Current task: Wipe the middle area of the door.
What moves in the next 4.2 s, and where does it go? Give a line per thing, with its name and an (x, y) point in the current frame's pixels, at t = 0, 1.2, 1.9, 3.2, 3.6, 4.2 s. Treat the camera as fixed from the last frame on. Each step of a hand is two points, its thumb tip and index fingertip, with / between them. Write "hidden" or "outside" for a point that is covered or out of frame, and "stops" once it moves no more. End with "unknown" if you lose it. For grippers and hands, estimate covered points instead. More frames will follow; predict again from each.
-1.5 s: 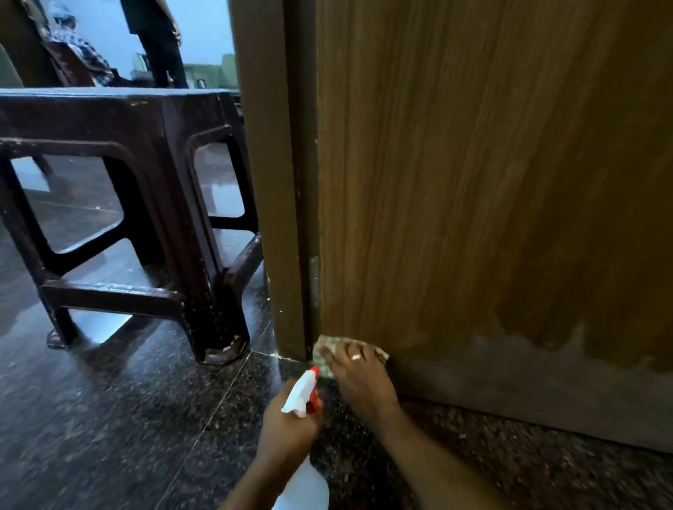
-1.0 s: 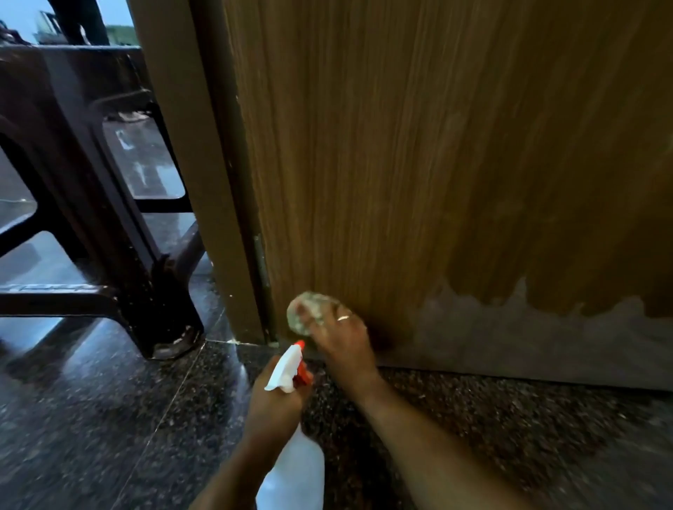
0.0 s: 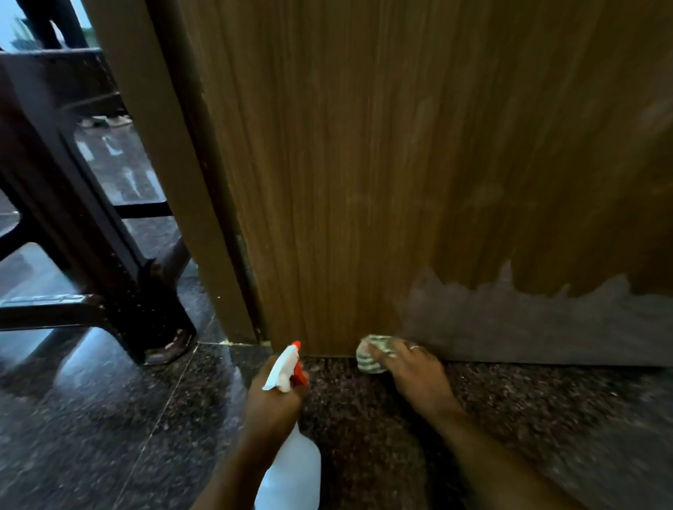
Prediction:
white spray bottle with red nozzle: (288, 436) (377, 422) (440, 425) (533, 363) (543, 337) (587, 353)
green checked cloth: (373, 352) (453, 350) (524, 352) (555, 332) outside outside
left hand: (299, 386)/(298, 344) (387, 374)/(389, 334) (448, 386)/(447, 346) (550, 320)/(569, 274) (575, 298)/(588, 255) (608, 314)/(629, 263)
right hand: (394, 379)/(366, 342) (463, 365)/(438, 341) (531, 366)/(508, 336) (551, 343)/(589, 328) (652, 274)/outside outside

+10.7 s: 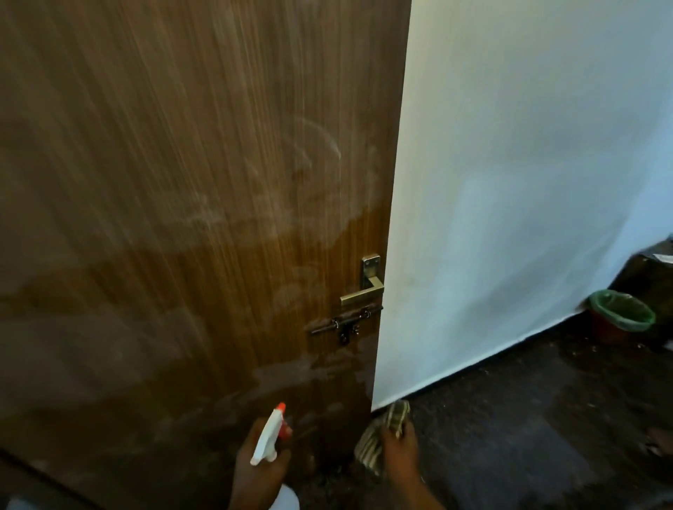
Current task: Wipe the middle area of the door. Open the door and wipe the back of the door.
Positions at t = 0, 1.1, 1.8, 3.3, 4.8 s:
white spray bottle with red nozzle: (273, 463) (354, 401) (381, 471) outside hidden
green checked cloth: (381, 436) (351, 296) (349, 296) outside hidden
brown wooden door: (200, 242) (234, 240) (249, 237) (307, 454) hidden
left hand: (290, 453)/(286, 416) (341, 348)/(325, 330) (354, 404)/(329, 388) outside unknown
right hand: (380, 421)/(381, 420) (352, 298)/(353, 292) (355, 302)/(358, 294) outside unknown

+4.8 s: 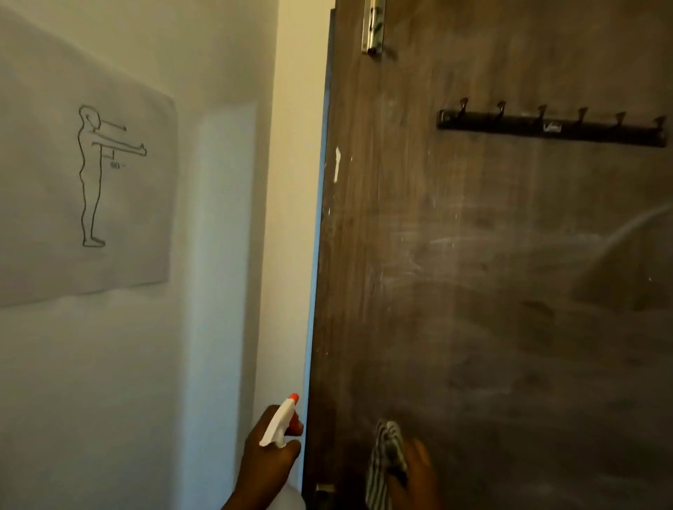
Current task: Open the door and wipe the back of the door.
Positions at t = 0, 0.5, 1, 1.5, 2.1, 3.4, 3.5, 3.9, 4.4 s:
white spray bottle with red nozzle: (281, 447) (345, 300) (354, 186) (335, 135) (338, 130) (322, 144) (323, 140) (322, 155) (328, 142)
green checked cloth: (385, 463) (472, 248) (459, 120) (404, 77) (420, 86) (343, 59) (342, 59) (377, 108) (380, 94)
brown wooden door: (494, 263) (487, 203) (487, 203) (438, 165) (440, 138) stops
left hand: (305, 445)/(298, 414) (363, 255)/(350, 232) (375, 146)/(364, 131) (351, 94)/(345, 83) (354, 88)/(349, 78) (333, 96)/(327, 87) (333, 96)/(328, 85) (333, 115)/(332, 101) (337, 101)/(337, 94)
right hand: (374, 440)/(382, 414) (483, 229)/(484, 235) (453, 112)/(457, 112) (409, 77)/(410, 65) (423, 82)/(423, 75) (352, 49)/(352, 47) (351, 51)/(352, 50) (342, 119)/(344, 113) (346, 54)/(347, 54)

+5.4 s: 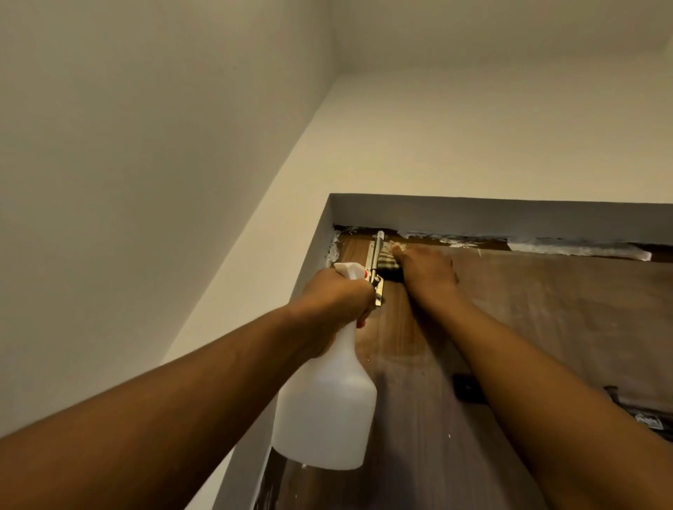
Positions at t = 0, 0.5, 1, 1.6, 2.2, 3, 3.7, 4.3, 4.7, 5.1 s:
white spray bottle with red nozzle: (328, 381) (352, 337) (364, 345) (427, 339) (483, 331) (536, 353) (657, 359) outside outside outside
green checked cloth: (390, 261) (414, 313) (414, 266) (466, 274) (519, 281) (652, 285) outside outside outside outside
left hand: (370, 310)/(364, 288) (389, 284)/(384, 273) (403, 289)/(392, 272) (460, 286)/(459, 277) (523, 278)/(514, 267) (588, 294)/(572, 282) outside outside outside outside
right hand: (405, 262)/(398, 248) (412, 327)/(409, 293) (423, 267)/(414, 249) (473, 275)/(462, 254) (528, 284)/(512, 261) (672, 283)/(643, 260) outside outside outside outside

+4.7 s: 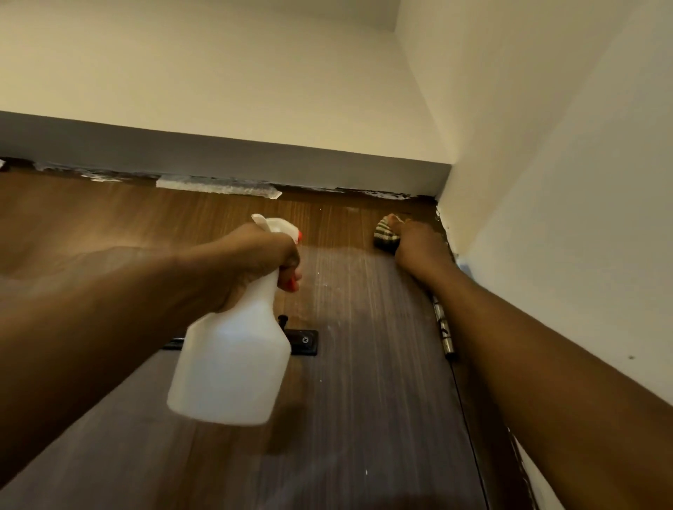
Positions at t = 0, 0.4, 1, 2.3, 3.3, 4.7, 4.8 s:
white spray bottle with red nozzle: (237, 334) (222, 359) (174, 362) (44, 344) outside outside outside
green checked cloth: (388, 232) (387, 266) (384, 264) (227, 259) (167, 252) outside outside
left hand: (292, 267)/(294, 248) (281, 284)/(291, 272) (240, 277)/(255, 261) (124, 257)/(140, 236) outside outside outside
right hand: (401, 241)/(391, 212) (398, 269)/(384, 238) (394, 268)/(400, 240) (237, 264)/(240, 252) (171, 251)/(170, 233) outside outside

